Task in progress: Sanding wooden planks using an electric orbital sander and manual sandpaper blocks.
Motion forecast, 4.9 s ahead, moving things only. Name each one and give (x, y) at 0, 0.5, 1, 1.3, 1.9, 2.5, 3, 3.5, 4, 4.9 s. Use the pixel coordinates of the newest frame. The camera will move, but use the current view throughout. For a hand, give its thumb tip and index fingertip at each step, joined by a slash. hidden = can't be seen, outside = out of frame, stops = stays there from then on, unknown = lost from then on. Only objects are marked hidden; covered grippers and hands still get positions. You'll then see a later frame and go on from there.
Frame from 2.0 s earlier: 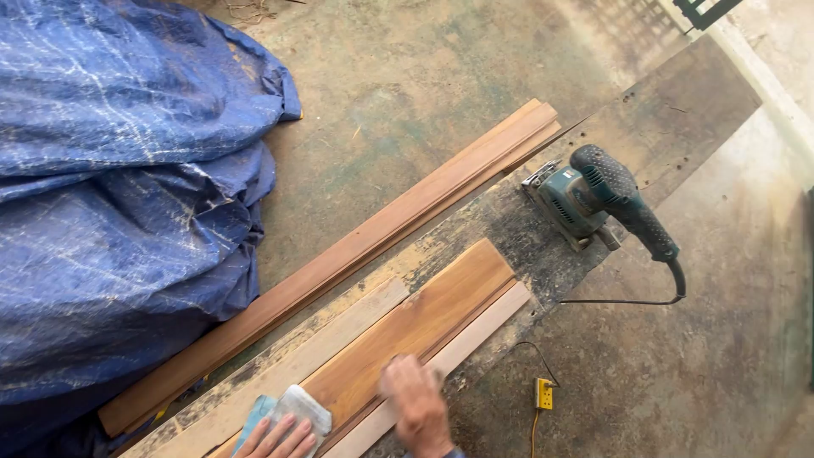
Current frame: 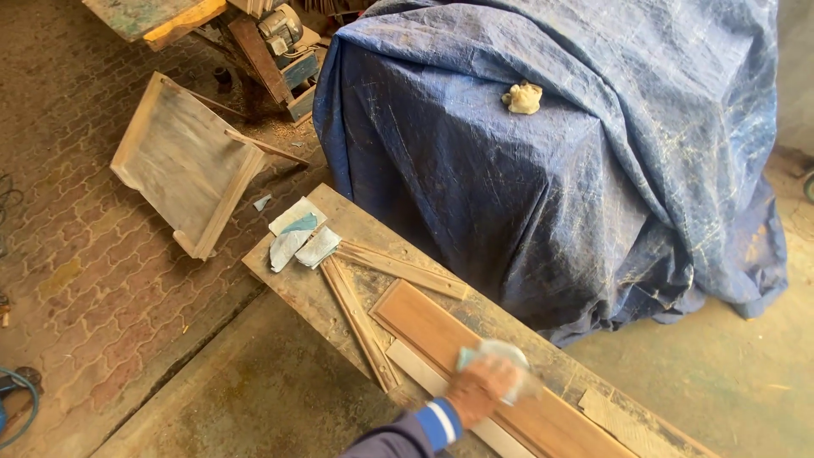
folded white and blue sandpaper pad: (497, 369) (332, 256) hidden hidden hidden hidden (345, 256) stops
left hand: (502, 385)/(510, 371) (395, 270)/(405, 251) unknown

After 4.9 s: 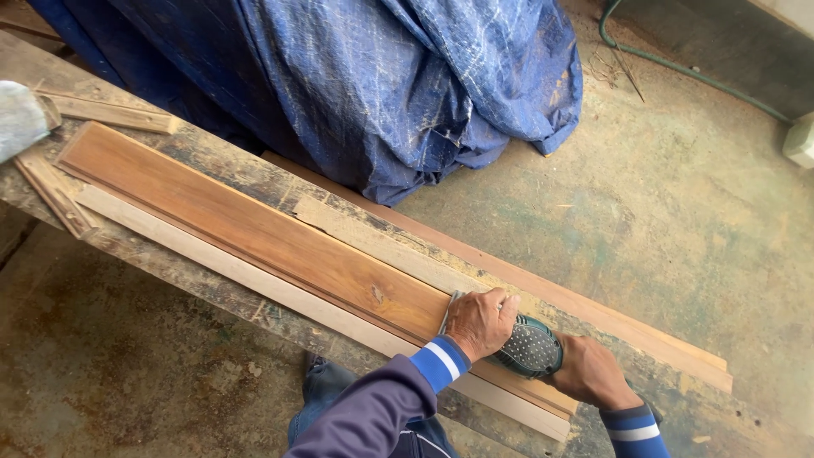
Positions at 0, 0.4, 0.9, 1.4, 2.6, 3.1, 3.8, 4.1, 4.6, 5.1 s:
teal electric orbital sander: (516, 343) (450, 302) (347, 250) (336, 256) (539, 371) (465, 336) (602, 383) (582, 376) (474, 318) (360, 258)
left hand: (516, 296)/(503, 308) (437, 252)/(431, 266) (325, 197)/(326, 213) (310, 198)/(313, 212) (544, 328)/(531, 335) (467, 292)/(455, 298) (617, 366)/(592, 357) (590, 358)/(570, 354) (469, 276)/(458, 284) (332, 202)/(332, 220)
right hand: (531, 371)/(546, 349) (466, 329)/(479, 307) (360, 275)/(374, 255) (345, 283)/(361, 262) (551, 406)/(564, 381) (485, 370)/(497, 344) (619, 420)/(624, 393) (599, 411)/(605, 385) (488, 353)/(502, 328) (368, 284)/(387, 272)

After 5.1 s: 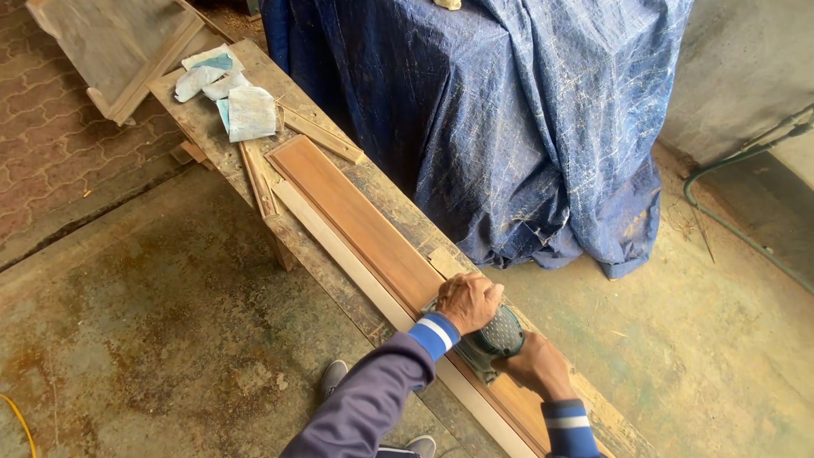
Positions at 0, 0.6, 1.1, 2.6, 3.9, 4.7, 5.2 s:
teal electric orbital sander: (488, 335) (432, 283) (447, 292) (478, 327) (374, 217) (436, 276) (443, 295)
left hand: (500, 284)/(486, 296) (440, 233)/(434, 243) (456, 244)/(448, 252) (488, 280)/(476, 291) (382, 173)/(377, 188) (442, 228)/(430, 245) (453, 250)/(444, 259)
right hand: (498, 363)/(512, 358) (441, 309)/(457, 301) (453, 320)/(469, 309) (484, 360)/(499, 352) (380, 243)/(398, 236) (441, 309)/(457, 299) (448, 328)/(466, 315)

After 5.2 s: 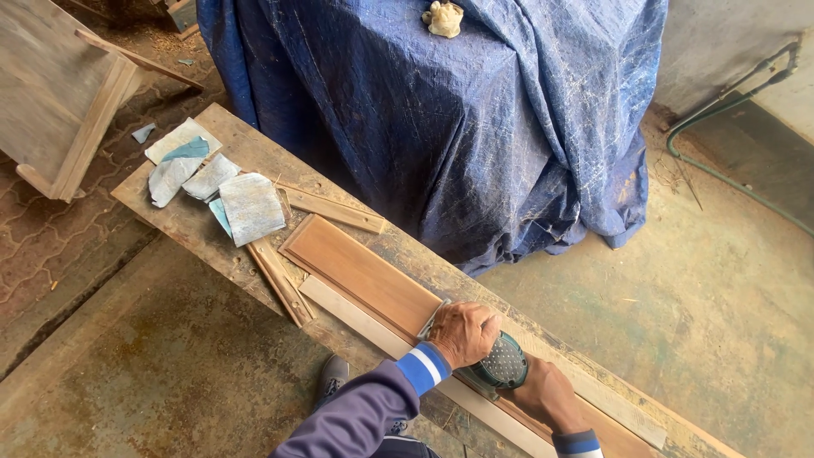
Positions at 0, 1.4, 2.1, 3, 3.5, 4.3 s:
teal electric orbital sander: (490, 360) (290, 233) (353, 256) (268, 217) (326, 251) (460, 331)
folded white and blue sandpaper pad: (251, 209) (199, 188) (226, 197) (173, 170) (181, 172) (181, 172)
left hand: (496, 317)/(485, 323) (213, 184)/(189, 174) (234, 200)/(200, 193) (190, 170)/(147, 155) (346, 203)/(324, 216) (482, 285)/(461, 297)
right hand: (500, 390)/(513, 367) (302, 262)/(326, 244) (366, 290)/(384, 278) (288, 246)/(307, 234) (340, 277)/(359, 262) (471, 358)/(489, 348)

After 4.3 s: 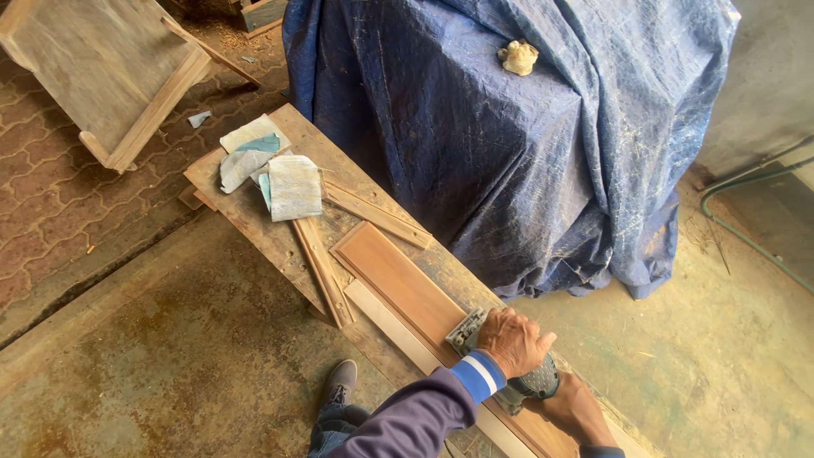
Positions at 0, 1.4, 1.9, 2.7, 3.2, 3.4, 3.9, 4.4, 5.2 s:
teal electric orbital sander: (519, 373) (393, 275) (366, 252) (466, 325) (485, 338) (470, 321) (403, 271) (395, 270) (558, 405)
left hand: (551, 332)/(524, 339) (411, 227)/(393, 247) (384, 203)/(372, 214) (487, 280)/(472, 289) (505, 292)/(487, 306) (490, 270)/(472, 286) (417, 224)/(404, 239) (414, 233)/(403, 238) (587, 363)/(564, 369)
right hand: (527, 402)/(543, 394) (402, 301)/(419, 288) (372, 276)/(393, 263) (472, 355)/(489, 338) (490, 368)/(505, 352) (479, 350)/(493, 336) (415, 297)/(429, 288) (410, 301)/(417, 297) (560, 434)/(577, 420)

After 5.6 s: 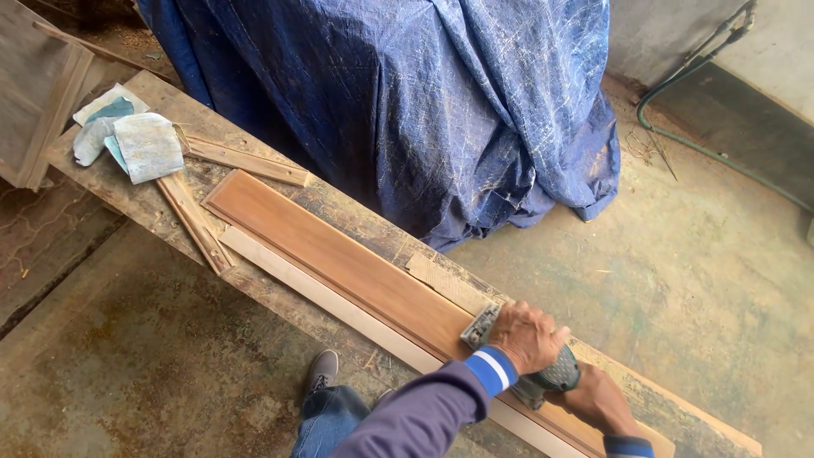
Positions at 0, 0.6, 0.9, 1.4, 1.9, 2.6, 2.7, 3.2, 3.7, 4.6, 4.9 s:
teal electric orbital sander: (539, 363) (537, 357) (489, 327) (406, 280) (380, 275) (477, 332) (474, 335) (414, 310) (325, 260) (225, 211) (282, 239)
left hand: (566, 328)/(544, 332) (559, 324)/(537, 325) (504, 290)/(485, 294) (416, 236)/(400, 246) (386, 229)/(373, 240) (484, 295)/(466, 302) (483, 298)/(466, 303) (418, 270)/(405, 277) (323, 216)/(316, 226) (224, 172)/(223, 181) (284, 201)/(278, 210)
right hand: (549, 395)/(561, 381) (547, 390)/(560, 375) (502, 357)/(517, 339) (423, 307)/(439, 291) (392, 299)/(410, 284) (485, 360)/(503, 347) (483, 362)/(501, 348) (425, 335)/(443, 318) (336, 283)/(359, 265) (260, 234)/(271, 228) (310, 260)/(317, 257)

